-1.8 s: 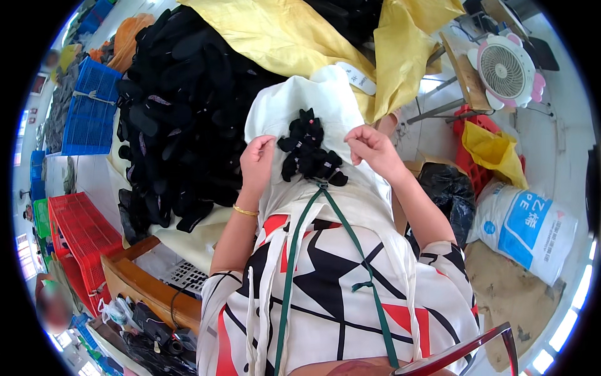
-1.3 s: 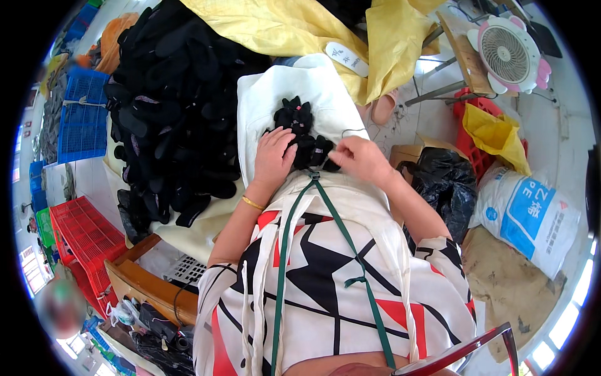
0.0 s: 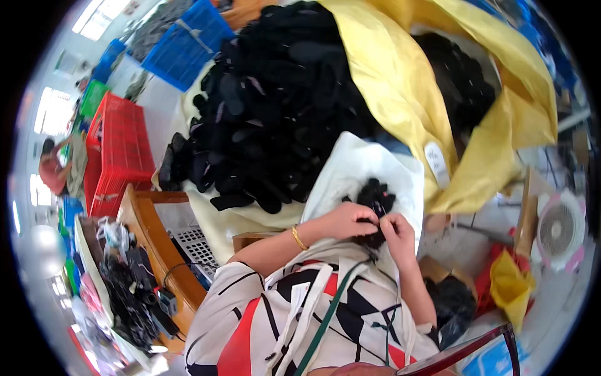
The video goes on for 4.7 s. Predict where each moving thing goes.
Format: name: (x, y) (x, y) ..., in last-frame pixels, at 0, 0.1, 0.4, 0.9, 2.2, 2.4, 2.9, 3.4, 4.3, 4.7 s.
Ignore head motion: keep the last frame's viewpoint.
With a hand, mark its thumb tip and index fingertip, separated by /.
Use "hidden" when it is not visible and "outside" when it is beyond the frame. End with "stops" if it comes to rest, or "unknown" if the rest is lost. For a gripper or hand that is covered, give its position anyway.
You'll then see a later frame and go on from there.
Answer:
small black bow with a gem: (370, 224) (386, 197) (396, 192) (387, 190) (378, 202) (378, 206) (379, 208) (375, 204) (370, 181) (361, 196)
sewing needle with black thread: (380, 221) (397, 195) (402, 193) (402, 191) (390, 195) (390, 199) (392, 201) (389, 194) (465, 167) (405, 172)
left hand: (375, 205)/(377, 199) (391, 204)/(391, 198) (395, 198)/(395, 191) (396, 196)/(396, 197) (381, 196)/(388, 184) (384, 201)/(390, 189) (384, 207)/(387, 198) (382, 204)/(383, 196) (377, 183)/(373, 181) (328, 154)/(330, 150)
right hand: (389, 203)/(388, 205) (399, 195)/(400, 195) (402, 197)/(406, 194) (404, 193)/(406, 195) (402, 201)/(396, 195) (400, 201)/(394, 198) (397, 201)/(393, 189) (392, 199)/(395, 194) (465, 168)/(464, 165) (405, 178)/(405, 175)

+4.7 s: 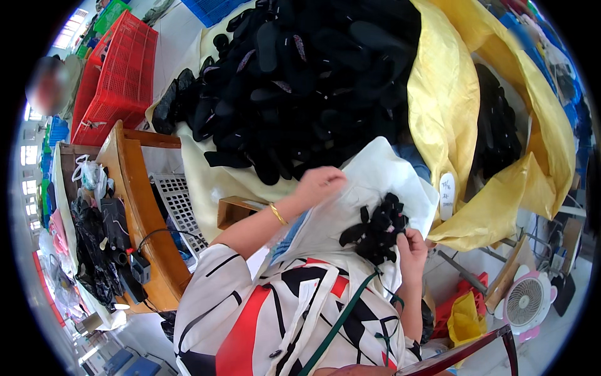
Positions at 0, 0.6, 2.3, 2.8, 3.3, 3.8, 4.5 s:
black fabric shoe: hidden (296, 140) (361, 225) (367, 221) (367, 220) (372, 223) (374, 224)
sewing needle with black thread: (401, 232) (407, 227) hidden (447, 268) (440, 260) (388, 235) (383, 233)
left hand: (343, 185)/(345, 180) (305, 149)/(298, 147) (374, 230)/(379, 224) (381, 221)/(382, 219) (385, 222)/(385, 219) stops
right hand: (398, 237)/(400, 234) (406, 228)/(405, 228) (371, 247)/(373, 243) (455, 276)/(455, 272) (437, 267)/(439, 262) (387, 245)/(385, 242) (384, 244)/(382, 241)

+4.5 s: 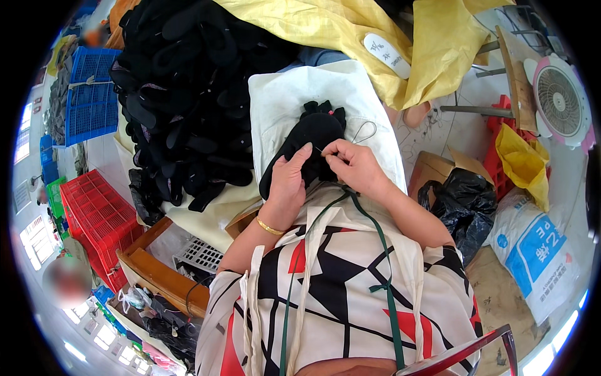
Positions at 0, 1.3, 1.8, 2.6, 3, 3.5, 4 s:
black fabric shoe: (300, 151) (299, 153) (287, 163) (312, 140) (311, 139) (307, 140) (305, 137)
small black bow with a gem: hidden hidden hidden hidden hidden (292, 152) (301, 160)
sewing needle with black thread: (319, 150) (318, 151) (318, 142) (376, 140) (484, 133) (353, 153) (311, 160)
left hand: (308, 146)/(310, 138) (308, 146)/(308, 148) (323, 156)/(329, 150) (318, 162)/(318, 149) (320, 164)/(318, 152) (304, 159)/(298, 155) (295, 156)/(304, 155)
right hand: (329, 159)/(327, 158) (326, 157)/(328, 153) (327, 143)/(325, 140) (391, 113)/(390, 124) (482, 118)/(479, 127) (355, 138)/(352, 138) (324, 165)/(320, 160)

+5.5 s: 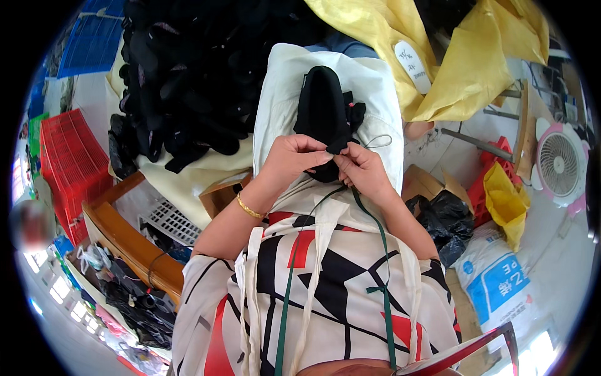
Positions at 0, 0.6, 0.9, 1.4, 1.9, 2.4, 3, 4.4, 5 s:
black fabric shoe: (323, 120) (321, 118) (320, 118) (322, 119) (316, 133) (314, 133) stops
small black bow with a gem: (333, 150) (332, 150) (334, 149) (327, 153) (311, 151) (302, 165) (299, 177) (315, 182) (316, 180)
sewing needle with black thread: (336, 156) (337, 155) (336, 152) (333, 142) (335, 143) (344, 145) (498, 149) (318, 175) (318, 173)
left hand: (327, 155)/(325, 150) (331, 156)/(331, 148) (331, 156)/(330, 150) (327, 160)/(327, 153) (310, 161)/(311, 152) (301, 170)/(306, 160) (288, 179)/(301, 169) (304, 195)/(314, 185) (303, 193)/(314, 184)
right hand: (337, 157)/(336, 161) (337, 155)/(338, 156) (336, 153)/(340, 139) (343, 140)/(338, 130) (340, 141)/(336, 137) (359, 135)/(350, 143) (505, 153)/(497, 153) (334, 180)/(327, 174) (331, 175)/(326, 172)

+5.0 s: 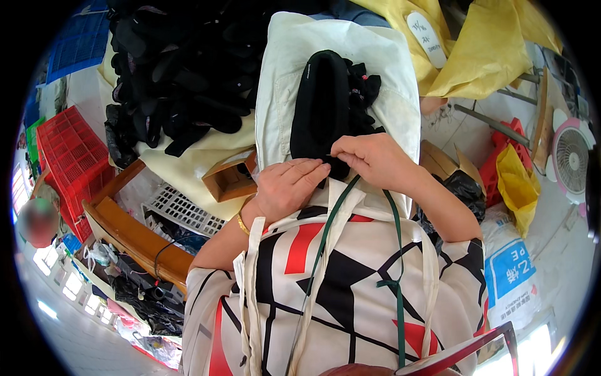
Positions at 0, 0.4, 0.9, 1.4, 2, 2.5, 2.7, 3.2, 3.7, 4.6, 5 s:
black fabric shoe: (319, 113) (323, 109) (325, 112) (324, 114) (345, 115) (357, 114) (360, 117) (352, 114) stops
small black bow with a gem: (328, 164) (326, 162) (324, 161) (321, 160) (326, 156) (338, 158) (336, 156) (332, 158) (333, 152) stops
sewing needle with black thread: (330, 155) (322, 149) (314, 147) (388, 104) (401, 68) (546, 68) (453, 66) (353, 112) (351, 115) (340, 153) (338, 153)
left hand: (313, 178)/(325, 168) (317, 179)/(331, 166) (308, 169)/(326, 159) (317, 160)/(323, 151) (325, 161)/(327, 151) (330, 161)/(339, 152) (333, 160)/(338, 150) (321, 162)/(335, 150) (322, 159)/(329, 146) (313, 157)/(324, 147) (314, 159)/(325, 149)
right hand: (344, 157)/(338, 153) (324, 151)/(325, 141) (321, 149)/(321, 148) (420, 67)/(407, 69) (426, 66)/(417, 62) (556, 76)/(552, 68) (466, 61)/(463, 53) (358, 122)/(354, 123) (357, 124)/(354, 126) (353, 161)/(346, 155) (351, 162)/(346, 155)

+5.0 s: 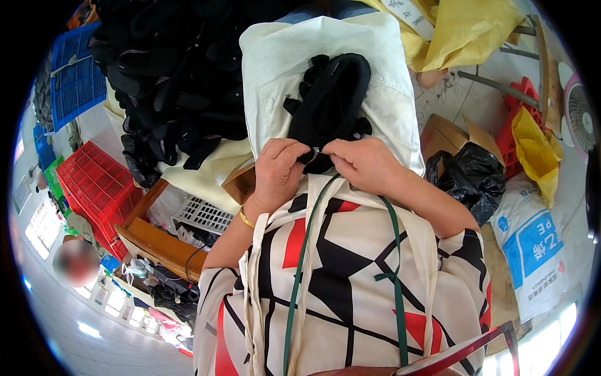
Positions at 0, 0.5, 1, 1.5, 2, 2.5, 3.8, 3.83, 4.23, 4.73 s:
black fabric shoe: (329, 111) (327, 110) (327, 106) (331, 111) (331, 112) (328, 111) (328, 112) (328, 111) (313, 115) (294, 116)
small black bow with a gem: (316, 151) (313, 153) (313, 153) (313, 154) (312, 152) (313, 149) (316, 143) (317, 143) (305, 141) (277, 84)
sewing needle with black thread: (321, 151) (316, 148) (307, 144) (308, 113) (524, 23) (326, 128) (331, 100) (332, 100) (337, 106) (393, 105)
left hand: (301, 160)/(306, 150) (307, 162)/(309, 152) (302, 162)/(312, 153) (304, 161)/(312, 149) (302, 158)/(307, 147) (305, 153)/(308, 144) (310, 146)/(305, 139) (307, 147)/(300, 140) (285, 149)/(274, 138) (271, 56)/(272, 53)
right hand: (335, 158)/(330, 152) (323, 148)/(324, 142) (312, 141)/(318, 139) (304, 97)/(310, 108) (526, 34)/(511, 16) (334, 130)/(334, 123) (337, 121)/(343, 116) (337, 122)/(343, 117) (347, 125)/(354, 121) (398, 104)/(408, 102)

